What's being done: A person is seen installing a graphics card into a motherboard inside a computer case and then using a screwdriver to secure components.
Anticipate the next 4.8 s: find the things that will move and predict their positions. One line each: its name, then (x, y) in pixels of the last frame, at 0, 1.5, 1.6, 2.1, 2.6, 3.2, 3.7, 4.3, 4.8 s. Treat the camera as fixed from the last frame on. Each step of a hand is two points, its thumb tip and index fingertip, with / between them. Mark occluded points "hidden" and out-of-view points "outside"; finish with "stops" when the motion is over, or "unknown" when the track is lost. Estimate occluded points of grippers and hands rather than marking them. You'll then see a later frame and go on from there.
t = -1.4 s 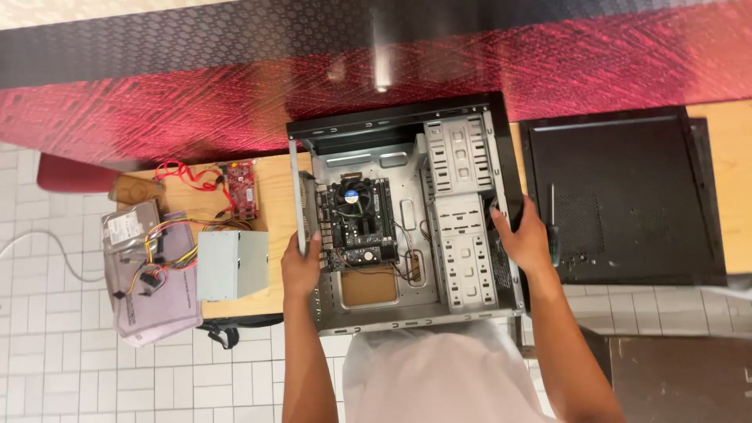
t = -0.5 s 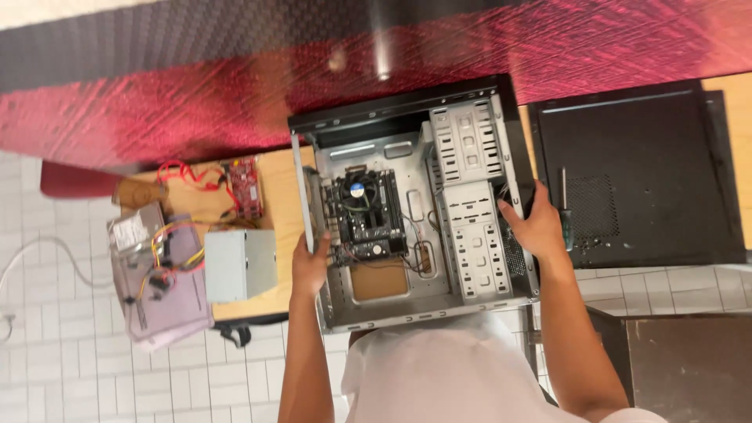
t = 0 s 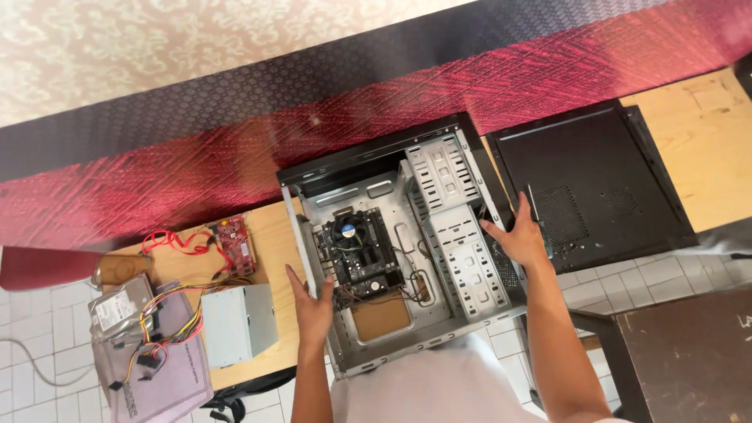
red graphics card: (235, 244) (235, 244) (235, 244) (235, 244) (231, 238) (243, 238) (240, 238) (253, 240) (337, 257)
left hand: (330, 278)/(284, 265) (326, 275)/(288, 265) (319, 273)/(293, 266) (306, 289)/(323, 290) (249, 240)/(240, 240) (258, 225)/(244, 224) (262, 255)/(233, 244) (256, 242)/(253, 259) (350, 298)/(319, 246)
right hand: (484, 225)/(524, 197) (487, 221)/(520, 205) (488, 222)/(517, 204) (490, 223)/(515, 205) (483, 221)/(516, 205) (484, 222)/(517, 205) (480, 221)/(514, 204) (478, 221)/(516, 201) (356, 259)/(340, 263)

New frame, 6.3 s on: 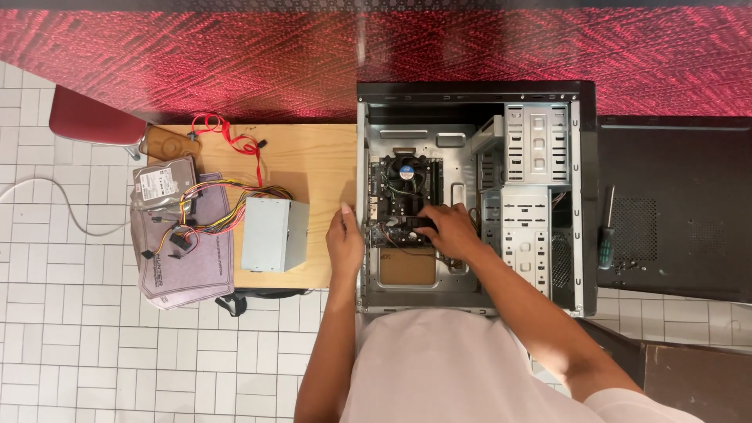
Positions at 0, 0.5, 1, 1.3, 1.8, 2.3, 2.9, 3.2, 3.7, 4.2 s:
left hand: (345, 206)/(354, 208) (377, 221)/(357, 220) (373, 220)/(355, 218) (370, 218)/(355, 218) (375, 223)/(356, 218) (370, 223)/(357, 218) (369, 226)/(357, 218) stops

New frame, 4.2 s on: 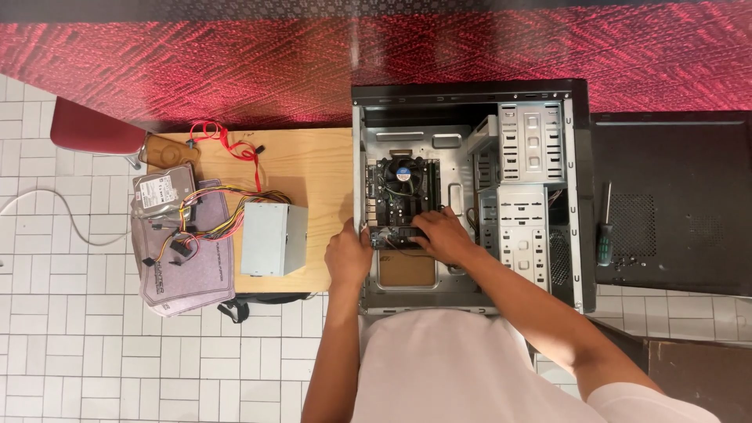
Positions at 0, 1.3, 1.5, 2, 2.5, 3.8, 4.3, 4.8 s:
right hand: (415, 238)/(415, 229) (430, 226)/(437, 216) (437, 230)/(448, 223) (425, 232)/(441, 232) (427, 236)/(442, 238) (383, 236)/(387, 230) (378, 227)/(387, 223) (373, 229)/(380, 229)

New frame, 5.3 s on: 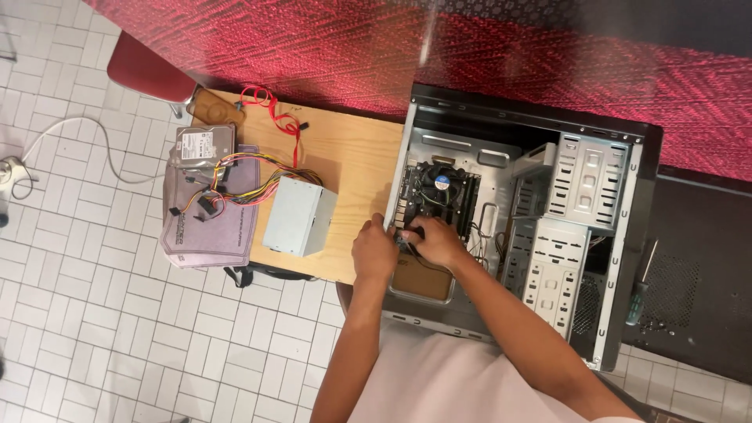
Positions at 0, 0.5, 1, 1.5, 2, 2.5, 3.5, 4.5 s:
right hand: (402, 232)/(409, 229) (405, 235)/(410, 234) (403, 237)/(411, 232) (609, 283)/(596, 277) (651, 346)/(653, 347) (636, 334)/(645, 336) (638, 327)/(634, 330) (640, 329)/(637, 331)

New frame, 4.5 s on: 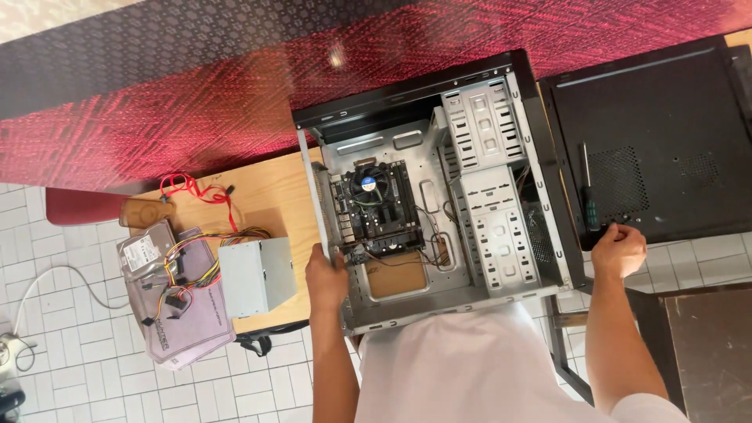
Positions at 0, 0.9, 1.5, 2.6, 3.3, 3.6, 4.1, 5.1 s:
green-handled screwdriver: (590, 190) (590, 190) (590, 190) (590, 190) (590, 190) (590, 190) (600, 186) (620, 177)
left hand: (336, 255)/(333, 251) (334, 252)/(327, 255) (341, 249)/(327, 257) (342, 248)/(328, 252) (423, 242)/(411, 223) (409, 237)/(408, 235) (404, 236)/(406, 216) (405, 236)/(410, 219)
right hand: (617, 227)/(616, 230) (619, 227)/(618, 230) (625, 226)/(619, 231) (629, 214)/(628, 219) (414, 214)/(414, 218) (401, 230)/(405, 237) (593, 158)/(588, 163) (657, 187)/(666, 200)

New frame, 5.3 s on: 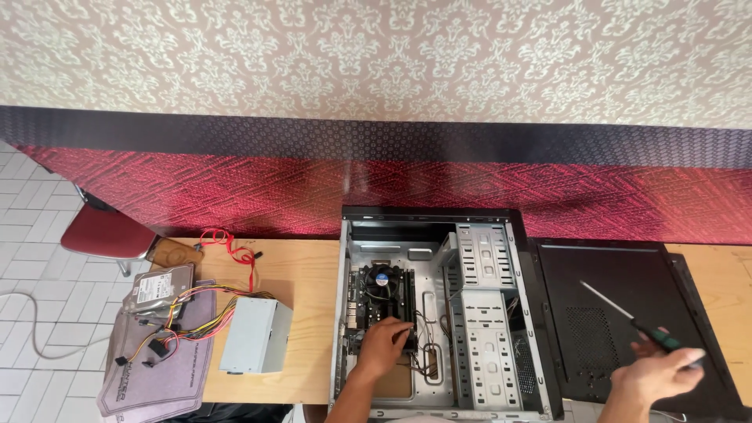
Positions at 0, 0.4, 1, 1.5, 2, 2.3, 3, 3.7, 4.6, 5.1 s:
green-handled screwdriver: (638, 324) (519, 290) (443, 299) (450, 303) (452, 303) (450, 304) (440, 303) (439, 303) (417, 312) (411, 312)
small screw: (412, 325) (410, 321) (403, 320) (402, 319) (401, 314) (402, 315) (393, 315) (385, 316) hidden hidden
left hand: (407, 333)/(413, 322) (410, 325)/(411, 319) (401, 315)/(403, 310) (398, 315)/(401, 313) (392, 314)/(400, 317) (395, 315)/(401, 318) (387, 312)/(394, 318) (375, 308)/(380, 304) (364, 330)/(335, 310) (365, 325)/(336, 309)
right hand: (699, 353)/(680, 353) (572, 283)/(560, 281) (478, 276)/(471, 275) (489, 282)/(481, 282) (494, 287)/(484, 284) (492, 287)/(483, 284) (466, 285)/(469, 286) (466, 286)/(467, 288) (420, 309)/(426, 300) (414, 308)/(417, 300)

